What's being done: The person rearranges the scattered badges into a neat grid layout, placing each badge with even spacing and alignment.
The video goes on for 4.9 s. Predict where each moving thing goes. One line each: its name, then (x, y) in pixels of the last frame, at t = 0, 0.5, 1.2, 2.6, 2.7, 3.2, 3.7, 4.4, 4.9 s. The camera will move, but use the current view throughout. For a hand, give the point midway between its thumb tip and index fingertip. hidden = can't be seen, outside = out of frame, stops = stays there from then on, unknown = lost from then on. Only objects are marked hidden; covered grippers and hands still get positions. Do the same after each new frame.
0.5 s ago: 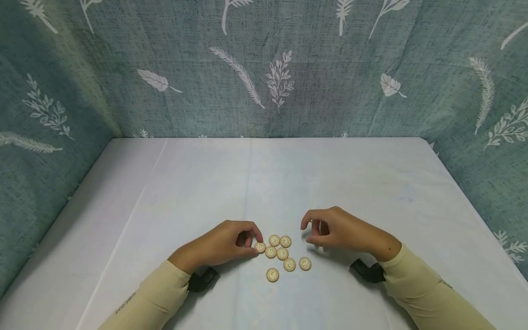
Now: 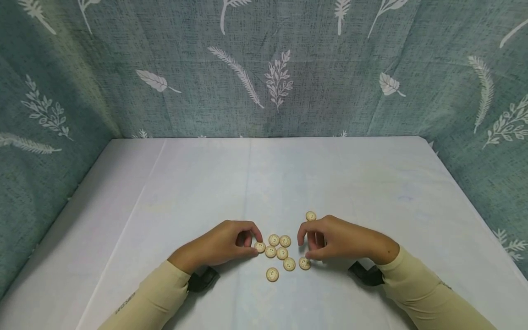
round cream button badge: (304, 263) (304, 263) (304, 263) (306, 262) (306, 261) (306, 259) (307, 251) (309, 240) (312, 228)
right hand: (297, 252) (296, 262) (298, 264) (301, 263) (300, 262) (300, 259) (300, 253) (302, 242) (305, 230)

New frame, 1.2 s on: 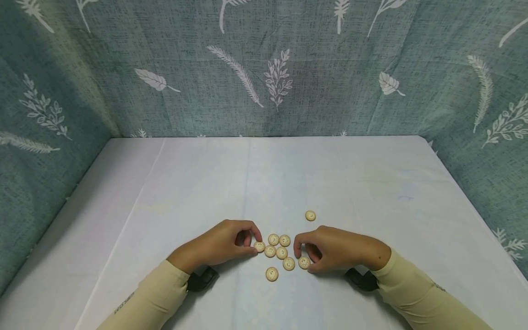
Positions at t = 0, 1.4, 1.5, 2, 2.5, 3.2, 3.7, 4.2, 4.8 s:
round cream button badge: (304, 262) (306, 262) (305, 261) (306, 258) (306, 251) (309, 240) (311, 227) (313, 222) (315, 220)
right hand: (297, 264) (300, 262) (300, 261) (300, 258) (300, 253) (301, 242) (304, 229) (305, 224) (308, 222)

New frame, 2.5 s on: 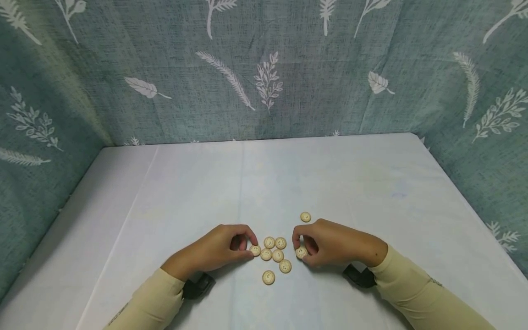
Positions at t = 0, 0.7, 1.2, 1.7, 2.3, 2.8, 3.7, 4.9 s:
round cream button badge: (301, 252) (303, 241) (306, 229) (307, 224) (309, 221) (312, 218) (315, 217) (316, 216)
right hand: (294, 254) (296, 243) (299, 231) (299, 226) (302, 223) (305, 220) (309, 218) (308, 218)

